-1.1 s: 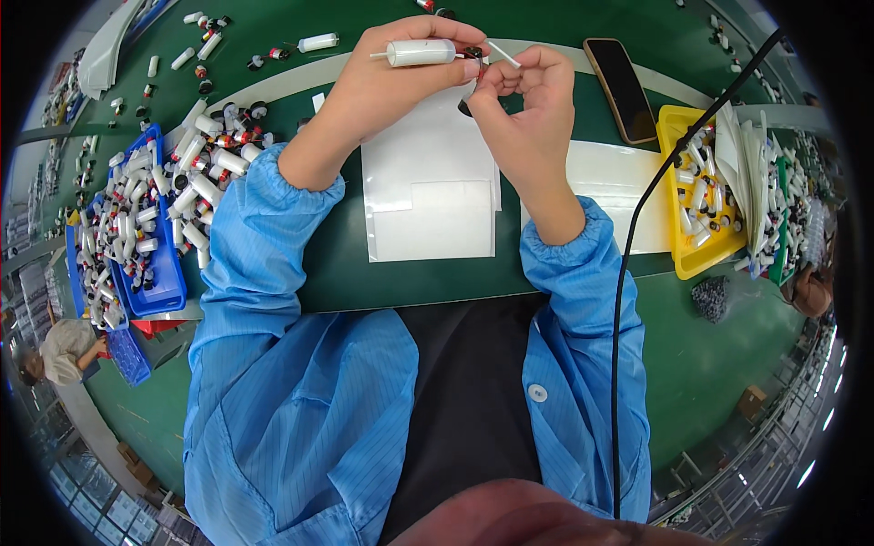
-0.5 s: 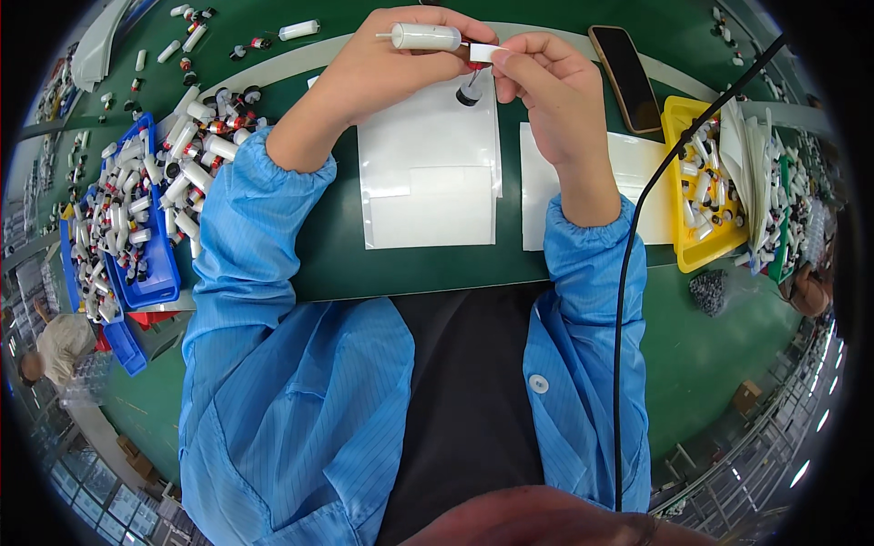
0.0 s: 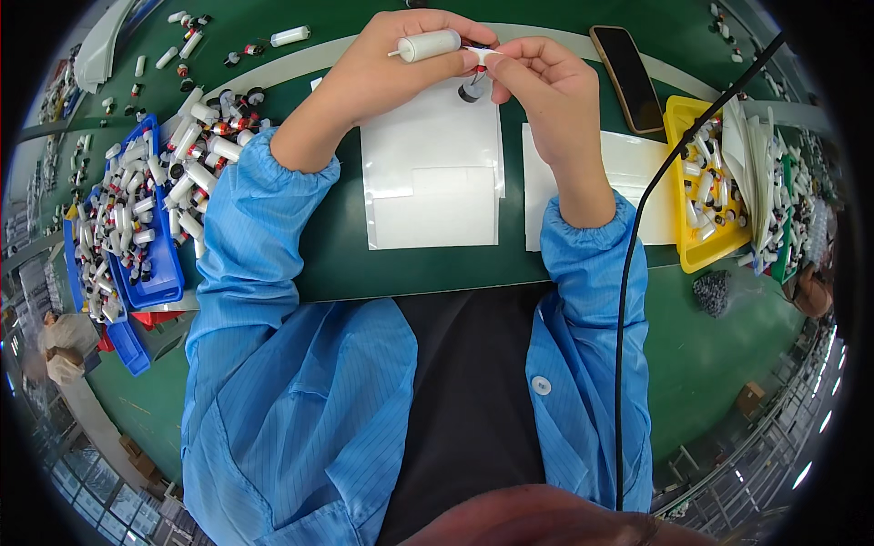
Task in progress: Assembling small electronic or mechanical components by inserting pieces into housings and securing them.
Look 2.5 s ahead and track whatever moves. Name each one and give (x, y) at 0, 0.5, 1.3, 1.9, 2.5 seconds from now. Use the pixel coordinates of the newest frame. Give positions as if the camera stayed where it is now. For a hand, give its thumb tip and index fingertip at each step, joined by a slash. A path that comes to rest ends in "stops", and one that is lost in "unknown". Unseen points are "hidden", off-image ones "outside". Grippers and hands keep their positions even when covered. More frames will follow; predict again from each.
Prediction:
white cylindrical component with wired black cap: (289, 37) (289, 37) (289, 37) (258, 64) hidden
left hand: (477, 59)/(487, 39) (471, 85)/(501, 44) (172, 62)/(175, 53) (234, 65)/(248, 27) (204, 137)/(212, 90)
right hand: (492, 59)/(491, 52) (496, 62)/(491, 46) (514, 69)/(518, 75) (496, 81)/(505, 84) (463, 87)/(476, 88)

